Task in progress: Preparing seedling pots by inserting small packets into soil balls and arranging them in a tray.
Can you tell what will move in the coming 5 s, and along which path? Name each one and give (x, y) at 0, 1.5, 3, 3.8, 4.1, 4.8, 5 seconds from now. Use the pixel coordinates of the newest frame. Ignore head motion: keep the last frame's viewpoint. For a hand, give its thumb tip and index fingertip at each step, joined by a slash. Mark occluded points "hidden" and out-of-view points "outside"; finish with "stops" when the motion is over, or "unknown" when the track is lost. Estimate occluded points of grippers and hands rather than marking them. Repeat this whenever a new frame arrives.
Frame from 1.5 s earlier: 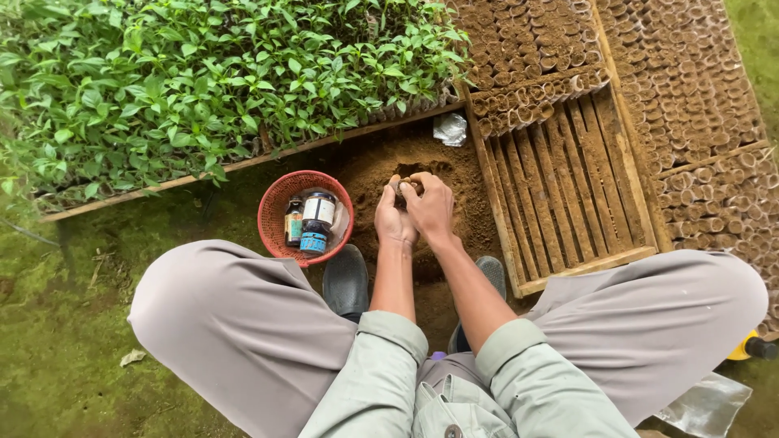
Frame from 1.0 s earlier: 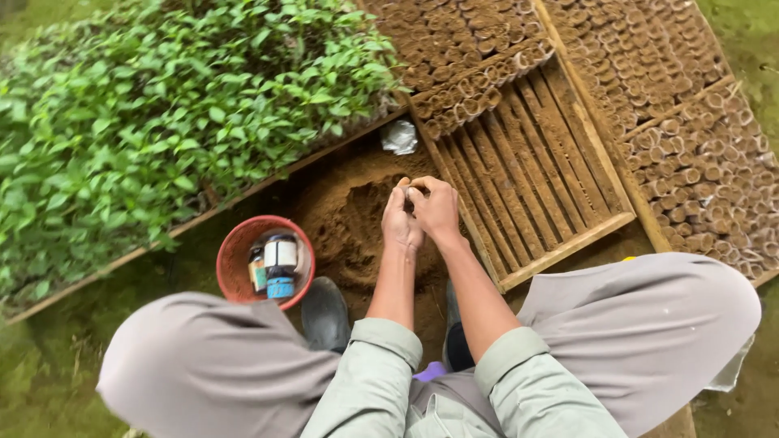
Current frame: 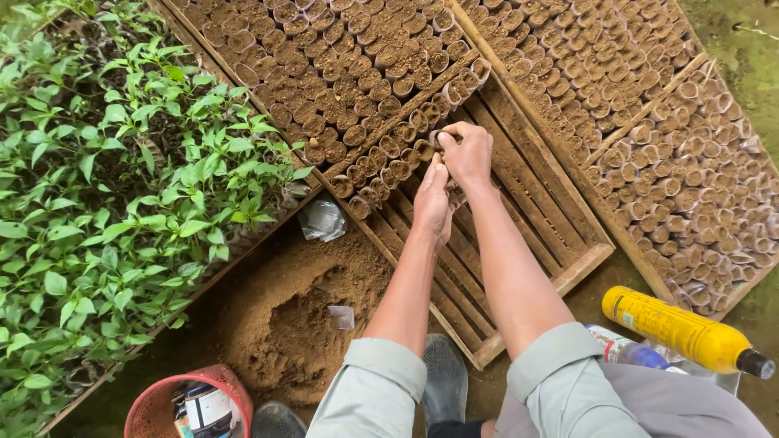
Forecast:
small plastic seedling pot: (438, 139) (424, 123) stops
small plastic seedling pot: (342, 318) (318, 299) (272, 349) (279, 369) (283, 363) stops
left hand: (441, 163)/(435, 152) (341, 302)/(339, 294) (281, 354)/(280, 347) (277, 364)/(277, 358) (271, 367)/(274, 368) (286, 367)/(290, 360) (284, 359)/(287, 357)
right hand: (443, 137)/(441, 131) (370, 257)/(368, 252) (289, 339)/(289, 331) (283, 367)/(282, 354) (292, 346)/(296, 340) (283, 354)/(292, 348) (291, 351)/(293, 348)

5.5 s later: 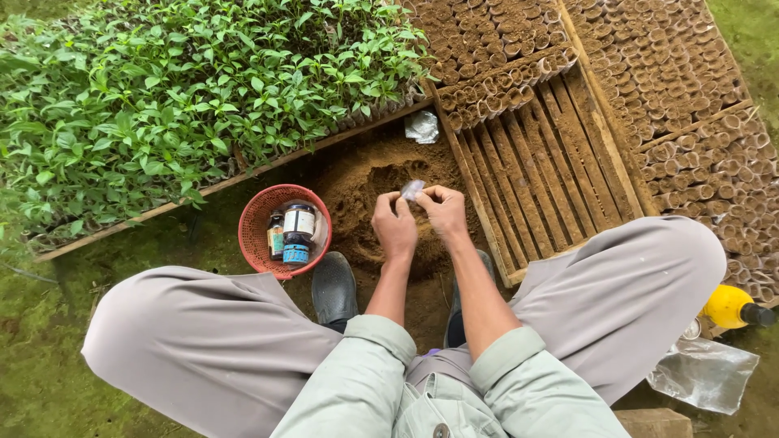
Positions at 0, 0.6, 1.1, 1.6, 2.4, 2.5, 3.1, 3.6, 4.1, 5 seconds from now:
small plastic seedling pot: (413, 191) (416, 189) (416, 192) (409, 196) (406, 194) (405, 195) (397, 201) (400, 208) (394, 203) (391, 199)
left hand: (401, 201)/(403, 195) (411, 206)/(413, 192) (409, 201)/(412, 198) (405, 203)/(407, 203) (401, 202)/(403, 201) (401, 204)/(403, 203) (390, 204)/(391, 205) stops
right hand: (415, 195)/(417, 195) (411, 200)/(412, 199) (411, 204)/(409, 199) (410, 205)/(408, 204) (405, 206)/(404, 202) (408, 203)/(407, 200) (403, 212)/(401, 210) (402, 206)/(403, 201) (395, 226)/(398, 204) (400, 203)/(397, 194)

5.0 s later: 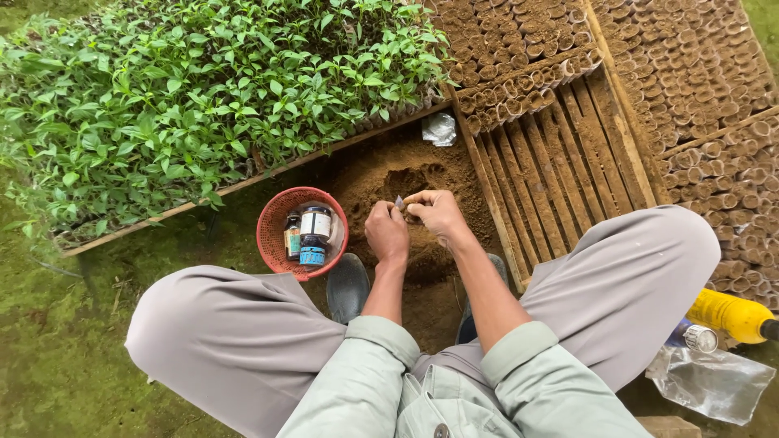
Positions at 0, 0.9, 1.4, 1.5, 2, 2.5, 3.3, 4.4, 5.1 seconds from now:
small plastic seedling pot: (399, 203) (400, 206) (401, 209) (400, 209) (407, 208) (406, 203) (412, 200) (421, 200) (422, 206)
left hand: (395, 211)/(395, 212) (397, 210)/(398, 209) (403, 209)/(404, 207) (401, 209)/(403, 207) (399, 206)/(404, 208) (398, 199)/(399, 195) (403, 199)/(402, 195) (415, 200)/(413, 192) (412, 196)/(413, 198)
right hand: (408, 208)/(406, 198) (416, 207)/(405, 196) (413, 215)/(408, 211) (414, 216)/(409, 212) (415, 214)/(413, 210) (422, 213)/(409, 203) (422, 208)/(414, 187) (427, 195)/(426, 183) (437, 205)/(425, 198)

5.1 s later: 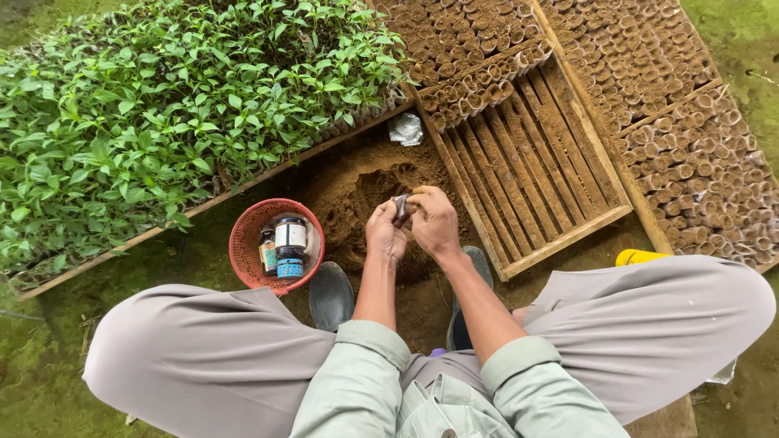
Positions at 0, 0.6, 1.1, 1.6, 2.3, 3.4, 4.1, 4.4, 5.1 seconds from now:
small plastic seedling pot: (402, 208) (398, 209) (382, 210) (373, 208) (371, 205) (370, 202) stops
left hand: (391, 200)/(392, 201) (387, 200)/(391, 199) (366, 202)/(377, 199) (352, 201)/(367, 197) (350, 198)/(362, 194) (352, 193)/(364, 189) (353, 195)/(365, 191) stops
right hand: (417, 206)/(404, 201) (402, 223)/(397, 218) (394, 216)/(396, 187) (396, 240)/(393, 235) (376, 197)/(372, 188) (377, 200)/(369, 190) (380, 199)/(371, 194) (380, 208)/(379, 205) (374, 200)/(376, 197)

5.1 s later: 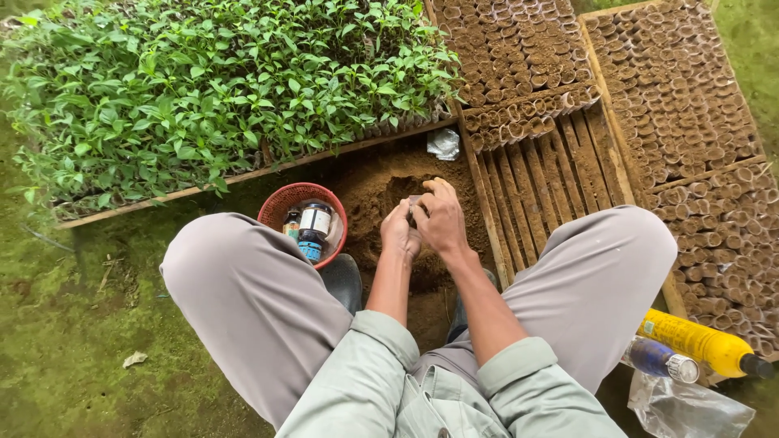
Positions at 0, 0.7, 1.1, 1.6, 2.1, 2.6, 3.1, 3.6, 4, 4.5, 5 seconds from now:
right hand: (416, 209)/(419, 206) (419, 212)/(422, 205) (423, 235)/(427, 209) (417, 245)/(422, 225) (440, 223)/(445, 216) (443, 191)/(441, 183) (434, 194)/(430, 186) (424, 199)/(427, 193) (434, 204)/(438, 195) (413, 248)/(415, 236) (428, 199)/(432, 190)

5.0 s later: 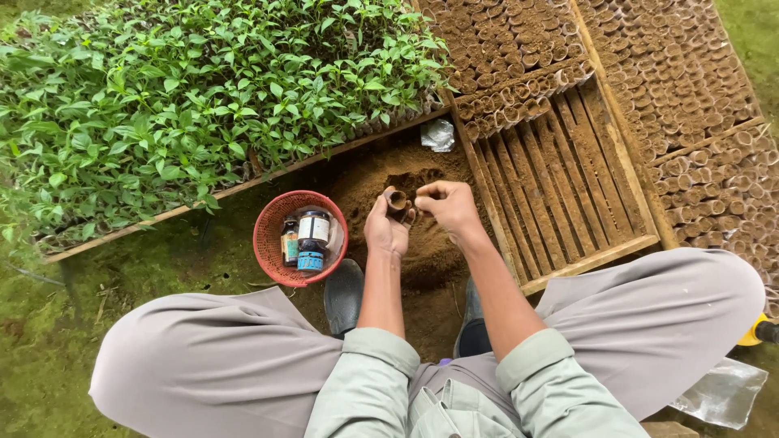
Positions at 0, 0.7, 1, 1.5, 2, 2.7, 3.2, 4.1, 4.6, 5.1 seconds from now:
small plastic seedling pot: (397, 203) (398, 202) (394, 207) (392, 204) (395, 204) (396, 204) (413, 204) (552, 152) (571, 108) (562, 109)
left hand: (379, 193)/(390, 187) (379, 195)/(391, 188) (375, 198)/(387, 192) (372, 196)/(382, 191) (376, 196)/(385, 189) (380, 195)/(388, 188) (401, 197)/(408, 190) (546, 159)/(537, 153) (554, 131)/(548, 126) (553, 133)/(545, 131)
right hand: (415, 201)/(418, 191) (405, 194)/(409, 186) (407, 193)/(414, 189) (410, 247)/(410, 238) (412, 199)/(413, 190) (396, 196)/(403, 187) (417, 196)/(421, 190) (560, 150)/(559, 146) (574, 107)/(572, 104) (558, 104)/(559, 106)

